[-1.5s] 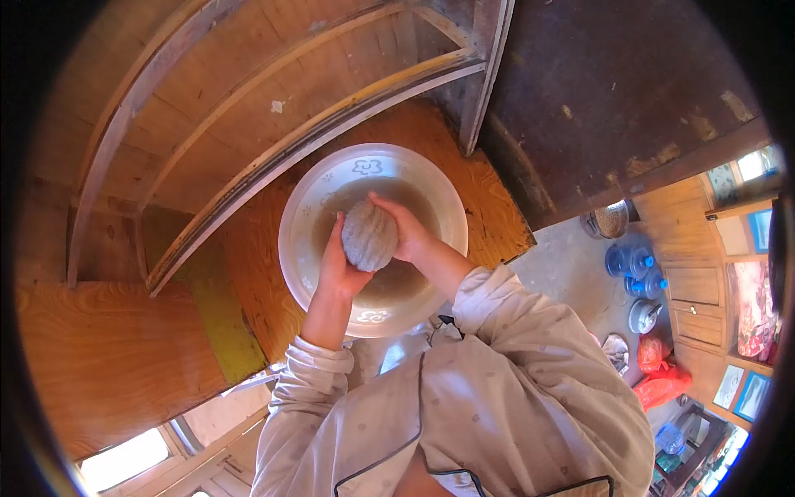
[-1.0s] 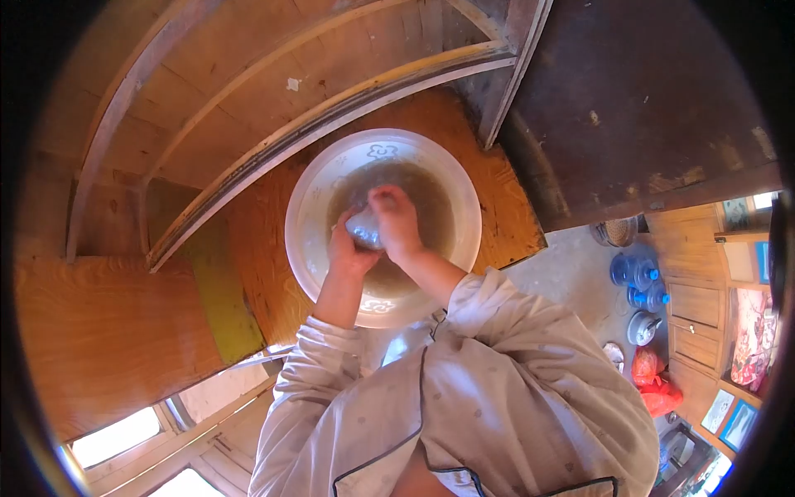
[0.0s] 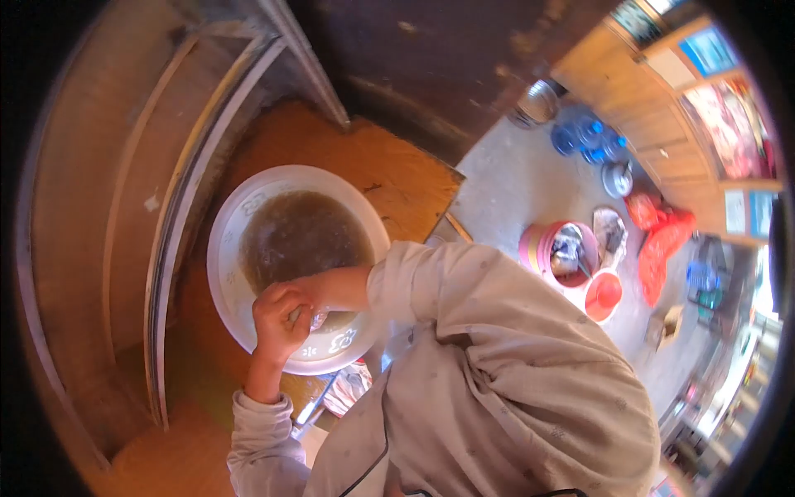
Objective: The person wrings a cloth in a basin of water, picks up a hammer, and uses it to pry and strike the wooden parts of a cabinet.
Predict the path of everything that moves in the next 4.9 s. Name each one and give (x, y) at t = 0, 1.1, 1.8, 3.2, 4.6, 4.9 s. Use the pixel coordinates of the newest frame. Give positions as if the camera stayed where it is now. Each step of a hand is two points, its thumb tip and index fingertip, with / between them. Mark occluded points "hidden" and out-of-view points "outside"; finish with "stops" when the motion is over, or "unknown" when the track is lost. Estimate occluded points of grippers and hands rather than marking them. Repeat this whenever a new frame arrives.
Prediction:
gray cloth: (311, 319) (284, 302) (352, 293) hidden outside outside
claw hammer with wooden handle: (460, 229) (460, 229) (460, 229) (468, 215) (338, 496) (311, 471)
left hand: (305, 304)/(306, 302) (222, 298)/(225, 281) (291, 305)/(281, 295) (240, 338)/(231, 337) outside (303, 461)/(299, 456)
right hand: (288, 288)/(281, 300) (631, 236)/(623, 224) (513, 227)/(513, 228) (471, 238)/(473, 239) (394, 485)/(386, 472) (402, 472)/(396, 461)

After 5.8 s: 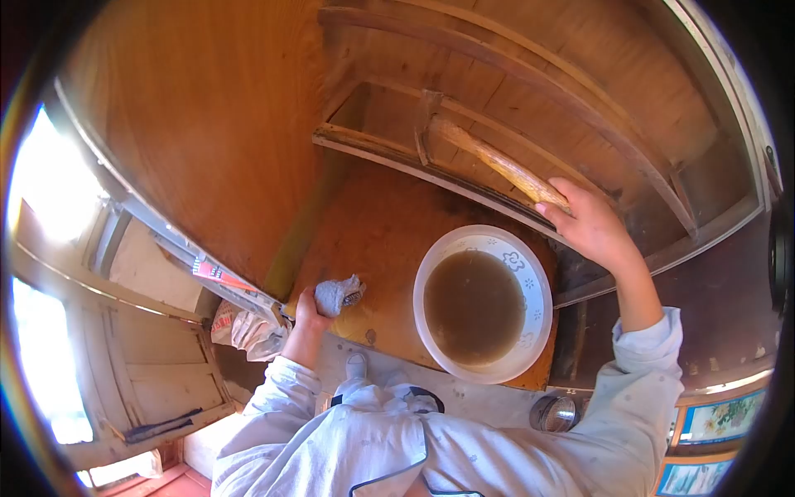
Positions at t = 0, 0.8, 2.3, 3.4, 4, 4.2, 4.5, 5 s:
claw hammer with wooden handle: (492, 158) (503, 143) (503, 101) (502, 106) (472, 82) (419, 71) (483, 71) (577, 219)
left hand: (315, 284)/(327, 279) (325, 265)/(330, 268) (402, 129)/(408, 117) (418, 141)/(428, 116) (412, 137)/(420, 112) (397, 136)/(405, 112) (386, 144)/(387, 126) (470, 250)/(479, 247)
right hand: (541, 205)/(547, 191) (577, 154)/(565, 129) (566, 70)/(554, 74) (584, 51)/(578, 84) outside/(514, 10) outside outside (709, 189)/(699, 222)

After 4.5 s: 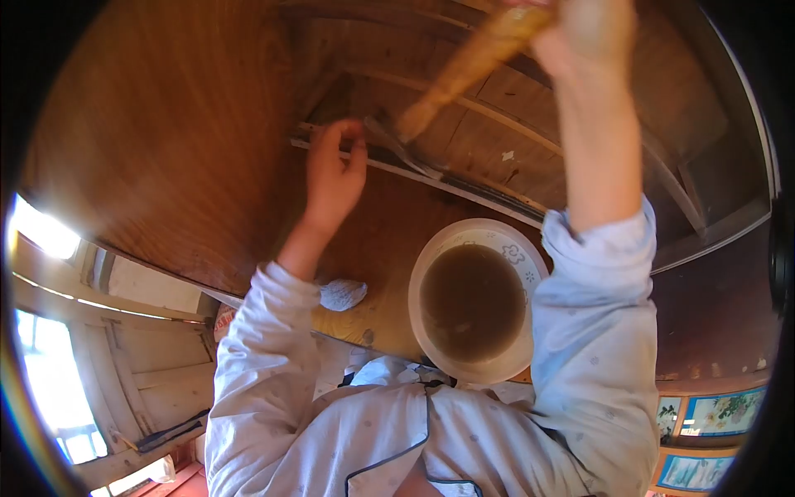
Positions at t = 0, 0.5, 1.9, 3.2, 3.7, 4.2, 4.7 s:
claw hammer with wooden handle: (470, 67) (580, 235) (487, 100) (454, 73) (462, 76) (469, 85) (501, 96)
left hand: (368, 146)/(368, 126) (463, 257)/(473, 253) (383, 138)/(410, 107) (385, 135)/(400, 109) (394, 133)/(388, 111) (391, 137)/(386, 115) (400, 135)/(401, 113)
right hand: outside (729, 214)/(714, 249) (584, 45)/(576, 83) outside outside/(553, 16) (570, 12)/(564, 43) (578, 44)/(581, 58)

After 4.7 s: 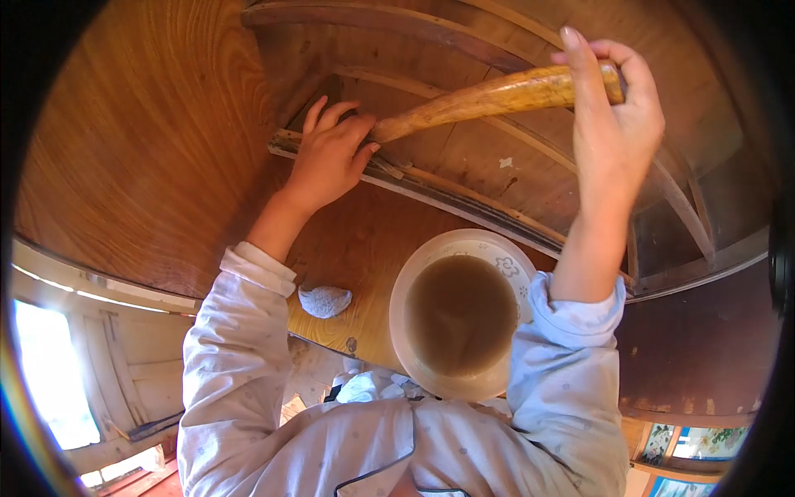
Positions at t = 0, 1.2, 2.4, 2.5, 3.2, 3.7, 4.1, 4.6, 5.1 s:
claw hammer with wooden handle: (478, 99) (503, 119) (483, 156) (485, 161) (441, 108) (412, 108) (401, 82) (598, 183) (617, 208)
left hand: (372, 144)/(373, 119) (386, 151)/(389, 126) (360, 149)/(353, 121) (364, 166)/(355, 135) (371, 170)/(374, 146) (375, 171)/(379, 153) (340, 185)/(345, 169) (344, 278)/(348, 269) (371, 324)/(375, 319)
right hand: (570, 32)/(577, 51) (608, 57)/(611, 76) (615, 173)/(599, 159) (607, 191)/(590, 173) (500, 44)/(498, 57) (417, 70)/(446, 61) outside (682, 60)/(693, 88) (655, 117)/(674, 122)

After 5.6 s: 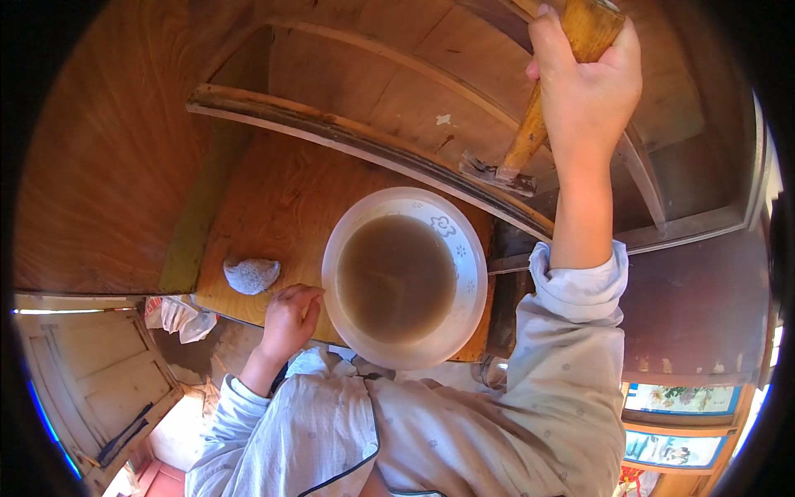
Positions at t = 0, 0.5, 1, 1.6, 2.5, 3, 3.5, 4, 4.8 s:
claw hammer with wooden handle: (537, 122) (533, 126) (527, 138) (474, 68) (449, 63) (428, 66) (485, 71) (499, 62) (614, 174)
left hand: (315, 301)/(319, 294) (401, 209)/(406, 188) (467, 178)/(477, 152) (525, 160)/(524, 156) (512, 150)/(513, 147) (515, 151)/(513, 149) (525, 154)/(518, 152) (531, 149)/(521, 149) (427, 142)/(436, 129)
right hand: (543, 12)/(570, 9) (541, 10)/(562, 4) outside (567, 156)/(586, 137) (521, 177)/(520, 169) (523, 170)/(522, 164) (521, 175)/(518, 169) (636, 104)/(646, 90) (710, 159)/(712, 151)

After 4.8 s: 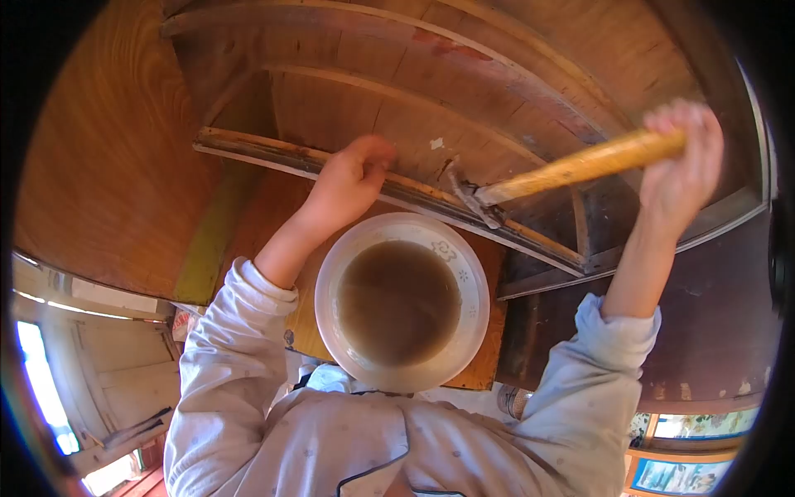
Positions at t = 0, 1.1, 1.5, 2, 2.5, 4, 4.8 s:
claw hammer with wooden handle: (574, 168) (487, 154) (378, 116) (406, 117) (422, 89) (493, 84) (502, 96)
left hand: (381, 167)/(390, 154) (471, 280)/(486, 248) (464, 240)/(460, 197) (473, 136)/(475, 135) (477, 130)/(453, 142) (500, 137)/(492, 147) (498, 153)/(501, 153)
right hand: (691, 119)/(692, 109) (465, 0)/outside (338, 14)/outside (338, 4)/outside (509, 179)/(511, 175) (502, 191)/(501, 188) outside

